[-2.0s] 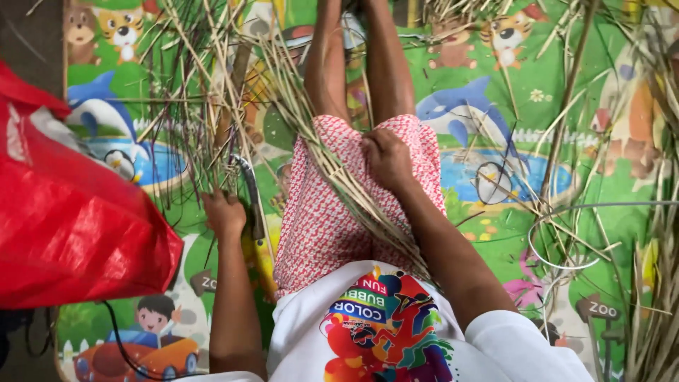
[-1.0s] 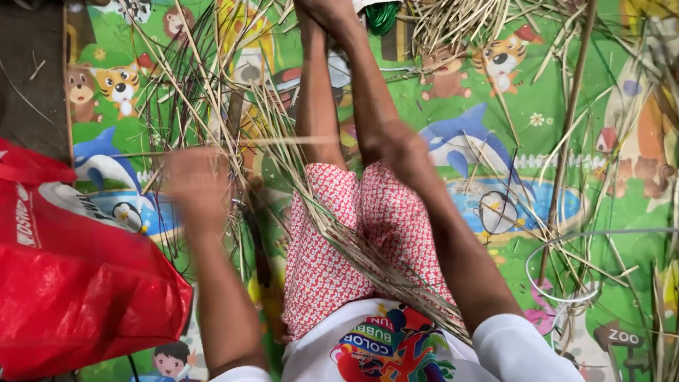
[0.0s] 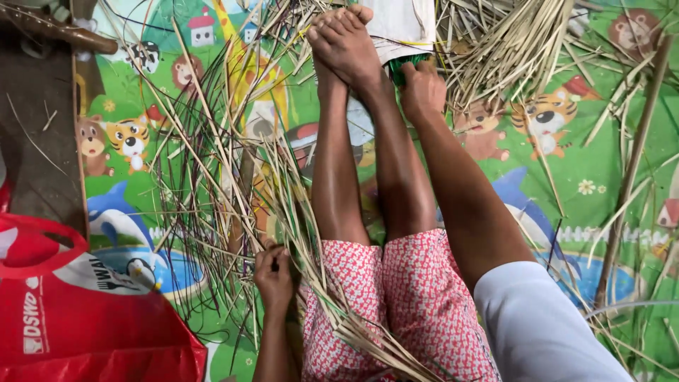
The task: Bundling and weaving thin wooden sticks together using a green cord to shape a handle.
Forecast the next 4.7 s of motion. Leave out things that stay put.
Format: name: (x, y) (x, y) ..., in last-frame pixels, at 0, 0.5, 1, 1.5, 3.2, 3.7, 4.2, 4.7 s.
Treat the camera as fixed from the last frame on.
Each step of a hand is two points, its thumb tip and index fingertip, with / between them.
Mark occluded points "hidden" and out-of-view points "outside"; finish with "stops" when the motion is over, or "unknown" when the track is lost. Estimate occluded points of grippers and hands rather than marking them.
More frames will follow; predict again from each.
green cord: hidden hidden hidden hidden hidden (447, 270) (383, 263) (381, 272)
single thin tan strip: (261, 242) (282, 241) hidden hidden outside stops
left hand: (285, 254)/(285, 249) (289, 253)/(285, 250) (433, 283)/(436, 281) (383, 325)/(396, 305) outside (380, 337)/(389, 338) (212, 250)/(212, 248) (44, 281)/(48, 278)
right hand: (405, 82)/(404, 73) (408, 126)/(414, 127) (611, 275)/(589, 265) (401, 315)/(401, 309) (508, 197)/(506, 192) (425, 288)/(405, 280) (659, 274)/(622, 272) outside

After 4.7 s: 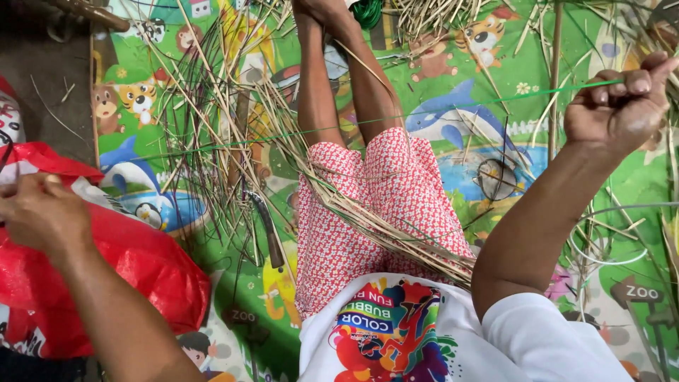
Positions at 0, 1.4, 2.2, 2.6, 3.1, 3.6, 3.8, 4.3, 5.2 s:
green cord: (329, 128) (389, 142) (389, 149) (384, 146) (380, 144) (356, 138) (342, 154) (345, 170) (346, 165)
single thin tan strip: (366, 67) (366, 67) (366, 67) (366, 67) (393, 116) (377, 111) (366, 120) (359, 128) (366, 122)
left hand: (49, 184)/(52, 181) (350, 169)/(350, 162) (373, 165)/(373, 155) (369, 164)/(369, 156) (361, 156)/(362, 151) (337, 155)/(340, 155) (323, 170)/(328, 163) (321, 194)/(323, 192) (324, 192)/(324, 193)
right hand: outside/(668, 57) (426, 120)/(427, 124) (392, 140)/(397, 142) (390, 140)/(392, 139) (372, 147)/(373, 135) (357, 138)/(356, 142) (349, 148)/(350, 153) (362, 154)/(363, 158) (347, 176)/(348, 184)

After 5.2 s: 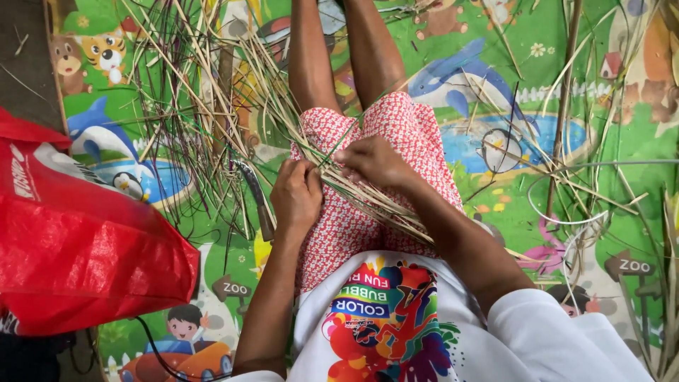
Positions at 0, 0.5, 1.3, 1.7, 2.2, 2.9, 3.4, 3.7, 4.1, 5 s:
green cord: (339, 142) (345, 137) (304, 131) (323, 130) (349, 134) (331, 126) (327, 126) (327, 126) (326, 126) (340, 135)
single thin tan strip: (373, 104) (352, 101) (317, 95) (331, 96) (358, 104) (346, 93) (337, 96) (334, 98) (331, 103) (334, 139)
left hand: (315, 171)/(315, 172) (327, 161)/(324, 159) (294, 151)/(294, 151) (315, 158)/(315, 161) (320, 175)/(324, 178) (318, 154)/(314, 149) (325, 142)/(319, 137) (324, 139)/(320, 137) (321, 136)/(317, 135) (209, 260)/(210, 254)
right hand: (340, 154)/(340, 163) (343, 138)/(347, 145) (316, 144)/(315, 141) (325, 117)/(324, 123) (388, 64)/(384, 67) (348, 101)/(353, 102) (334, 111)/(338, 115) (331, 115)/(336, 118) (329, 121)/(334, 121) (458, 22)/(455, 25)

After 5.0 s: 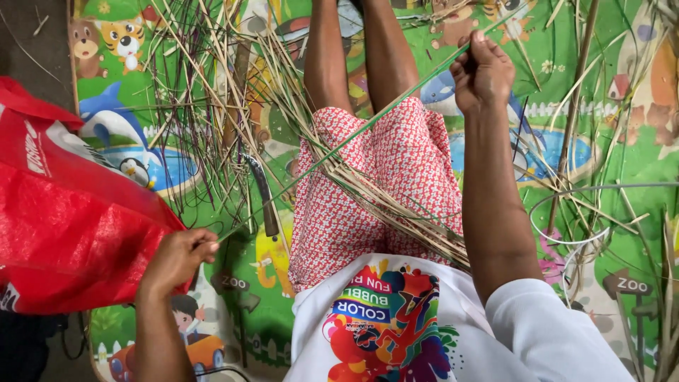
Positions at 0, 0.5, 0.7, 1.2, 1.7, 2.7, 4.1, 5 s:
green cord: (355, 134) (348, 124) (339, 133) (351, 132) (342, 137) (340, 139) (380, 55) (355, 164)
single thin tan strip: (355, 134) (364, 107) (362, 102) (356, 125) (351, 128) (327, 145) hidden (355, 164)
left hand: (215, 248)/(215, 242) (243, 191)/(228, 167) (318, 136)/(317, 118) (331, 157)/(334, 156) (288, 188)/(289, 182) (281, 191)/(280, 195) (299, 130)/(304, 136) (340, 198)/(342, 201)
right hand: (481, 32)/(477, 35) (386, 86)/(387, 92) (359, 105)/(360, 110) (381, 92)/(382, 94) (393, 85)/(392, 88) (388, 105)/(392, 102) (383, 92)/(373, 124) (382, 98)/(372, 101)

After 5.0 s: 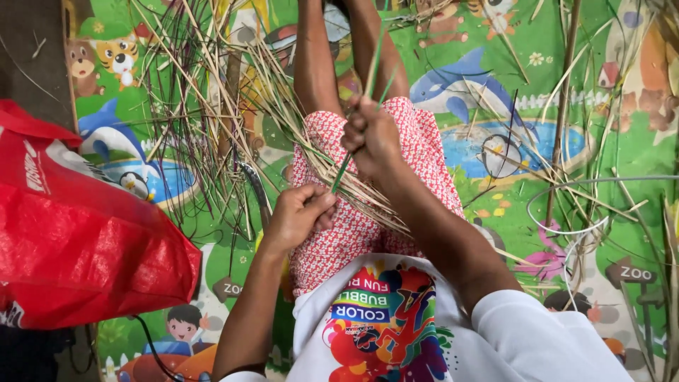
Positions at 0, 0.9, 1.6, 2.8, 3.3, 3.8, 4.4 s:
green cord: (344, 166) (318, 173) (253, 185) hidden (342, 127) (350, 118) (347, 120)
single thin tan strip: (344, 166) (314, 171) (238, 183) hidden (346, 121) (353, 98) (349, 96)
left hand: (331, 200)/(333, 203) (224, 272)/(227, 276) (168, 276)/(177, 278) (177, 185)/(172, 180) (323, 158)/(327, 159) (333, 149)/(331, 139) (331, 145)/(339, 142)
right hand: (366, 99)/(356, 103) (413, 52)/(402, 65) (395, 86)/(405, 93) (398, 68)/(419, 22) (362, 85)/(367, 102) (349, 130)/(353, 128) (348, 123)/(351, 124)

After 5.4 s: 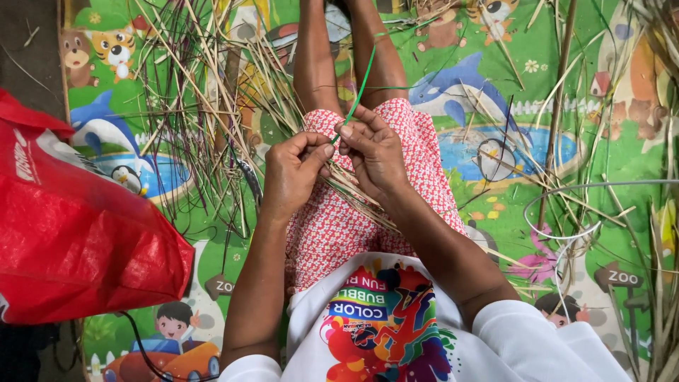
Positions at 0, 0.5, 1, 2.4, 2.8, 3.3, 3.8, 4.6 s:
green cord: (346, 121) (337, 129) (344, 139) (358, 134) (327, 131) (370, 123) (374, 123) (355, 143)
single thin tan strip: (348, 112) (347, 114) (358, 108) (368, 114) (377, 97) (378, 97) (379, 99) (375, 105)
bundle of thin wooden sticks: (339, 180) (339, 180) (339, 180) (339, 180) (327, 174) (330, 167) (331, 171) (333, 176)
left hand: (328, 150)/(328, 145) (314, 148)/(316, 147) (311, 177)/(311, 172) (320, 181)/(321, 180) stops
right hand: (344, 129)/(352, 109) (367, 105)/(364, 104) (374, 120)/(378, 113) (322, 174)/(328, 184) (314, 155)/(298, 148) (321, 160)/(328, 156) (322, 160)/(325, 158) (337, 193)/(337, 182)

